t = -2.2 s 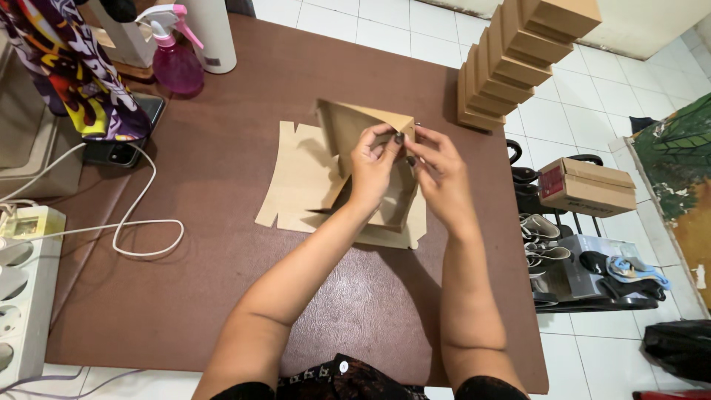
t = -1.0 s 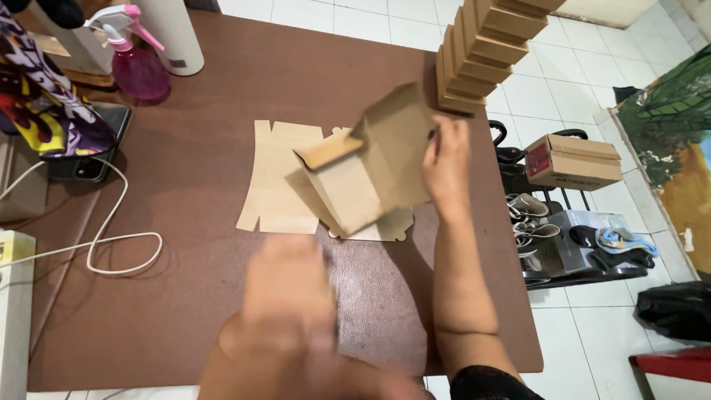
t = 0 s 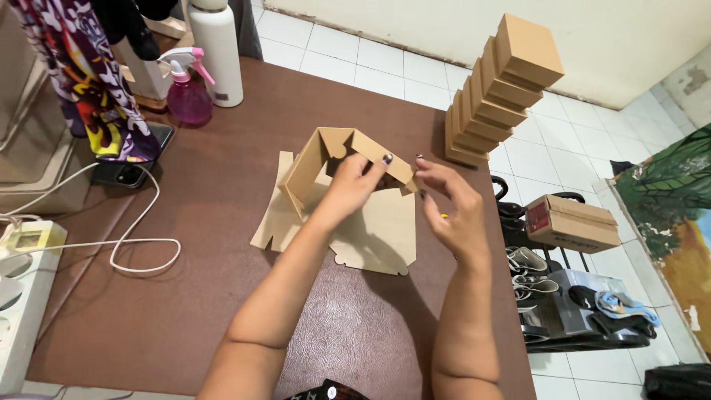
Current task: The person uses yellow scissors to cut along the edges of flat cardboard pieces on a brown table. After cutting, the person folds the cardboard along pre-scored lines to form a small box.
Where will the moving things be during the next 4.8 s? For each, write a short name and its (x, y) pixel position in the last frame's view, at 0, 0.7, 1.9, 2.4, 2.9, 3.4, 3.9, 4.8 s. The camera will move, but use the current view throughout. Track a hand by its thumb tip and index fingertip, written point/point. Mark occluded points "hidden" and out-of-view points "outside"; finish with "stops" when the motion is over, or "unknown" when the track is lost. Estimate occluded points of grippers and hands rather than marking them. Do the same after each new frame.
partly folded brown cardboard box: (339, 164) (338, 174) (336, 171) (338, 169) (360, 171) (385, 206) (381, 213) (374, 200)
left hand: (385, 159)/(386, 164) (393, 202)/(390, 194) (391, 191)/(394, 185) (387, 183)/(393, 176) (392, 221)/(390, 202) (400, 197)/(385, 188) (387, 169)/(380, 172) (390, 173)/(391, 170)
right hand: (421, 193)/(420, 172) (400, 194)/(412, 183) (406, 187)/(403, 180) (405, 189)/(400, 180) (409, 186)/(423, 151) (401, 196)/(425, 173) (396, 205)/(411, 163) (418, 208)/(415, 196)

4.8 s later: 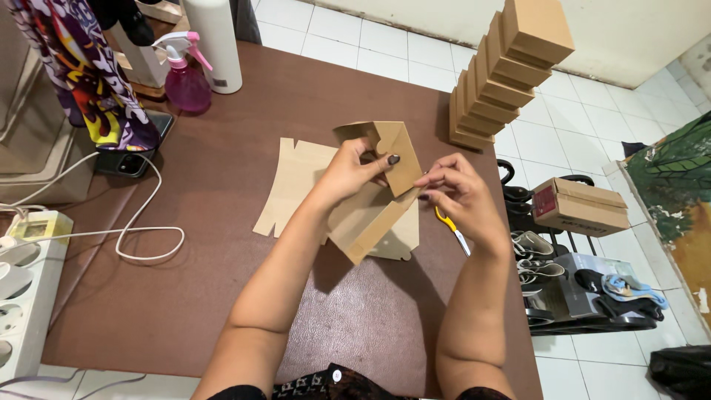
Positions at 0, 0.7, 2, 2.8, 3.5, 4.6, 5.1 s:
partly folded brown cardboard box: (378, 187) (382, 156) (325, 198) (317, 203) (331, 203) (429, 153) (421, 184)
left hand: (394, 158)/(395, 156) (392, 161)/(393, 155) (350, 184)/(370, 172) (348, 186)/(348, 190) (367, 183)/(370, 181) (414, 196)/(384, 108) (406, 212)/(405, 117)
right hand: (423, 194)/(419, 182) (410, 170)/(420, 172) (375, 183)/(375, 152) (375, 187)/(370, 184) (381, 198)/(388, 174) (440, 173)/(472, 133) (452, 175)/(454, 152)

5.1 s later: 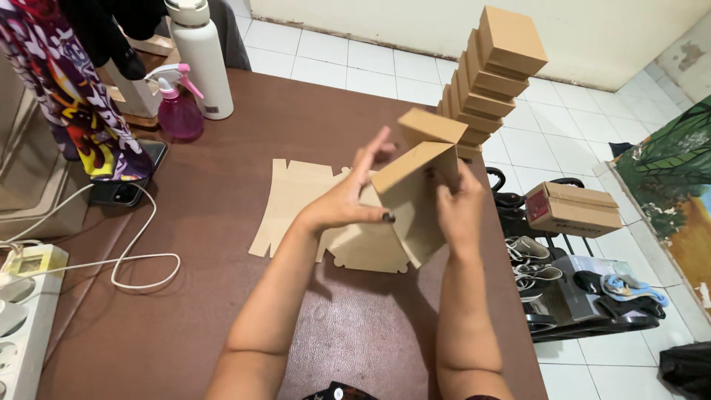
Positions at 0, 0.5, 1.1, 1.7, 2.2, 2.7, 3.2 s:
partly folded brown cardboard box: (409, 191) (397, 204) (386, 210) (383, 204) (374, 194) (372, 195) (369, 186)
left hand: (394, 220)/(387, 127) (373, 175)/(384, 173) (364, 173)/(375, 174) (359, 165)/(370, 169) (350, 158)/(359, 161) (342, 153)/(353, 156) (334, 142)/(342, 150)
right hand: (439, 180)/(439, 158) (406, 190)/(399, 173) (417, 178)/(405, 176) (412, 175)/(405, 174) (423, 170)/(414, 165) (435, 167)/(421, 162) (448, 162)/(466, 138)

